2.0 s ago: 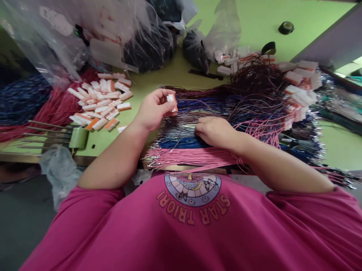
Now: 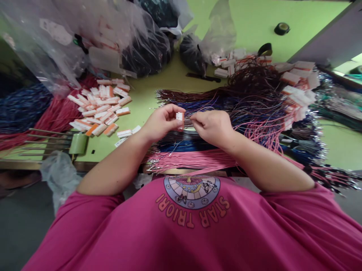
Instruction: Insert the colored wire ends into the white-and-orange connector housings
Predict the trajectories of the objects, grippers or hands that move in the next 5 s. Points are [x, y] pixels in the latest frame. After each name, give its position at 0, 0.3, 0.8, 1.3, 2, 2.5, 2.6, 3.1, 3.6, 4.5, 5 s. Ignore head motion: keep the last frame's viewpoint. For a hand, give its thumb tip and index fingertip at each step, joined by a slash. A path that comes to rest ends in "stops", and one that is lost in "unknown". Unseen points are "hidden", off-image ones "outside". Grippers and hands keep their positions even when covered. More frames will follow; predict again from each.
white-and-orange connector housing: [180, 119] [181, 120] [181, 121] [183, 123] [172, 107] [173, 110] [175, 111] [178, 118] [179, 118] [180, 120] [178, 117]
thin blue wire: hidden hidden hidden hidden [194, 143] [201, 149] [207, 154] [192, 120] [191, 117] stops
left hand: [188, 124]/[183, 113] [188, 126]/[184, 115] [188, 127]/[184, 115] [190, 131]/[186, 119] [177, 114]/[175, 100] [177, 116]/[177, 103] [178, 118]/[179, 104] [183, 124]/[183, 110] [186, 126]/[182, 111] [188, 129]/[184, 115] [183, 124]/[181, 110]
right hand: [193, 120]/[192, 123] [190, 122]/[186, 125] [190, 121]/[185, 125] [189, 124]/[187, 130] [198, 145]/[198, 147] [211, 150]/[205, 157] [210, 157]/[205, 164] [193, 122]/[187, 126] [193, 120]/[193, 126] [190, 122]/[187, 130] [196, 125]/[191, 125]

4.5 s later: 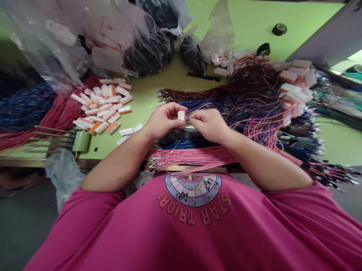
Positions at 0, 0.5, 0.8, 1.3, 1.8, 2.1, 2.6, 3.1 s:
white-and-orange connector housing: [182, 117] [179, 115] [177, 110] [177, 110] [179, 115] stops
thin pink wire: hidden hidden [198, 159] [203, 155] [173, 149] [192, 135] [192, 121] [192, 122]
left hand: [189, 125]/[185, 112] [184, 121]/[182, 108] [181, 115]/[179, 103] [180, 116]/[181, 103] [183, 119]/[183, 106] [186, 122]/[184, 108] [186, 121]/[184, 107] [188, 122]/[183, 109]
right hand: [191, 119]/[188, 127] [197, 122]/[192, 123] [202, 162]/[204, 164] [206, 158]/[207, 162] [177, 155]/[177, 156] [198, 135]/[195, 140] [196, 123]/[196, 127] [196, 123]/[195, 128]

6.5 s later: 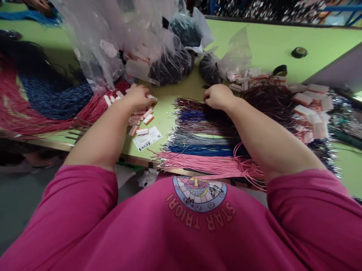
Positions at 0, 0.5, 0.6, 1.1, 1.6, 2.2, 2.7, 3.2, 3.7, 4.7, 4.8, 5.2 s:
white-and-orange connector housing: [152, 98] [153, 100] [156, 97] [193, 111] [192, 116] [191, 117] [192, 116] [194, 119] [194, 119] [196, 120] [196, 118] [184, 103]
thin dark brown wire: [204, 100] [219, 98] [218, 95] [199, 117] [203, 110] [203, 112] [203, 113] [203, 115] [201, 115] [199, 116] [200, 116] [201, 97]
left hand: [155, 102]/[149, 99] [158, 104]/[152, 101] [162, 101]/[156, 97] [196, 107]/[194, 103] [199, 121]/[193, 115] [197, 118]/[193, 111] [197, 120]/[197, 110] [199, 123]/[194, 114] [200, 123]/[193, 114] [202, 125]/[195, 115] [201, 123]/[195, 114] [187, 107]/[183, 98]
right hand: [205, 102]/[203, 101] [216, 100]/[217, 100] [217, 97]/[216, 97] [202, 119]/[195, 121] [204, 112]/[198, 115] [205, 111]/[201, 117] [205, 113]/[200, 117] [205, 114]/[200, 119] [203, 114]/[199, 118] [201, 116]/[197, 120] [200, 114]/[198, 119] [211, 109]/[210, 112]

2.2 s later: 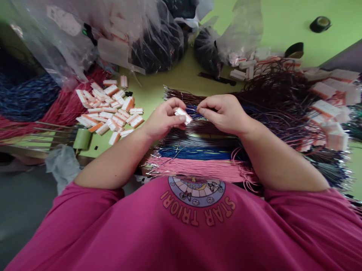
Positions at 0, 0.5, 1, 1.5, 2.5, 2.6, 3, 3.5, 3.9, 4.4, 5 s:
white-and-orange connector housing: [183, 116] [184, 114] [186, 118] [187, 118] [189, 119] [189, 117] [174, 97] [169, 96] [184, 113] [185, 115] [187, 117]
thin dark brown wire: [197, 110] [197, 111] [197, 113] [195, 112] [194, 114] [194, 112] [195, 89] [192, 86] hidden hidden hidden
thin royal blue wire: hidden hidden hidden hidden hidden hidden [205, 107] [206, 119] [193, 112] [197, 108] [195, 112]
left hand: [190, 118]/[186, 107] [189, 120]/[190, 107] [192, 124]/[187, 111] [193, 124]/[186, 111] [196, 126]/[188, 113] [195, 123]/[188, 111] [178, 102]/[173, 91] [175, 100]/[170, 90] [188, 117]/[183, 103] [189, 120]/[185, 106] [193, 125]/[192, 111]
right hand: [199, 109]/[195, 114] [199, 111]/[194, 115] [200, 111]/[194, 116] [197, 112]/[193, 116] [195, 113]/[192, 118] [194, 111]/[192, 116] [207, 104]/[206, 106] [211, 123]/[204, 125] [192, 119]/[186, 116] [199, 110]/[194, 112] [197, 114]/[193, 118]

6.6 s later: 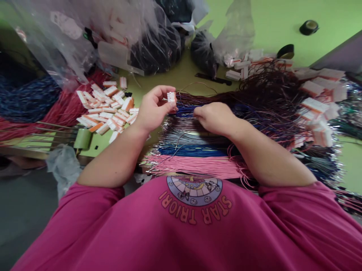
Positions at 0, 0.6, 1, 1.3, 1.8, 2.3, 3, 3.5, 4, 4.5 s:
white-and-orange connector housing: [171, 99] [185, 113] [184, 114] [184, 115] [183, 114] [183, 113] [181, 113] [181, 113] [181, 114] [185, 120]
thin gray wire: hidden hidden hidden hidden hidden hidden [199, 139] [203, 141] [203, 137] [193, 126]
left hand: [177, 104]/[175, 91] [190, 118]/[188, 106] [189, 118]/[187, 105] [191, 122]/[187, 108] [190, 122]/[186, 109] [189, 122]/[187, 109] [184, 116]/[185, 103] [183, 117]/[186, 104] [184, 119]/[185, 105] [189, 127]/[189, 112]
right hand: [200, 118]/[196, 121] [196, 115]/[189, 118] [197, 114]/[195, 117] [195, 116]/[193, 120] [194, 115]/[191, 120] [192, 115]/[188, 118] [203, 139]/[202, 141] [207, 141]/[203, 142] [209, 139]/[206, 141] [193, 130]/[187, 133]

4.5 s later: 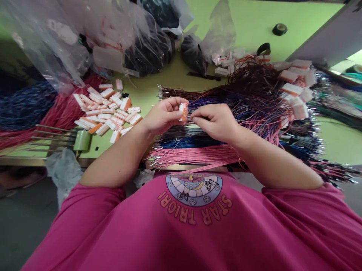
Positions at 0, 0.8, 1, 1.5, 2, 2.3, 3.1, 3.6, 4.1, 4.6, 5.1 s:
white-and-orange connector housing: [183, 111] [183, 114] [184, 117] [183, 114] [177, 107] [179, 109] [184, 115] [185, 117] [185, 116] [179, 108] [181, 110]
thin blue wire: hidden hidden hidden hidden [192, 141] [198, 141] [197, 118] [195, 116] [190, 118] hidden hidden
left hand: [188, 116]/[186, 104] [189, 117]/[188, 109] [189, 116]/[190, 113] [187, 115]/[184, 107] [180, 108]/[180, 100] [181, 110]/[182, 102] [188, 120]/[189, 107] [190, 122]/[188, 111] [190, 122]/[187, 111] [185, 112]/[182, 101] [184, 113]/[185, 103]
right hand: [192, 120]/[186, 124] [195, 115]/[193, 120] [191, 119]/[191, 122] [195, 116]/[190, 115] [195, 142]/[197, 145] [206, 141]/[205, 146] [200, 119]/[195, 123] [198, 120]/[198, 126] [192, 121]/[191, 123] [200, 157]/[201, 159] [201, 156]/[201, 159]

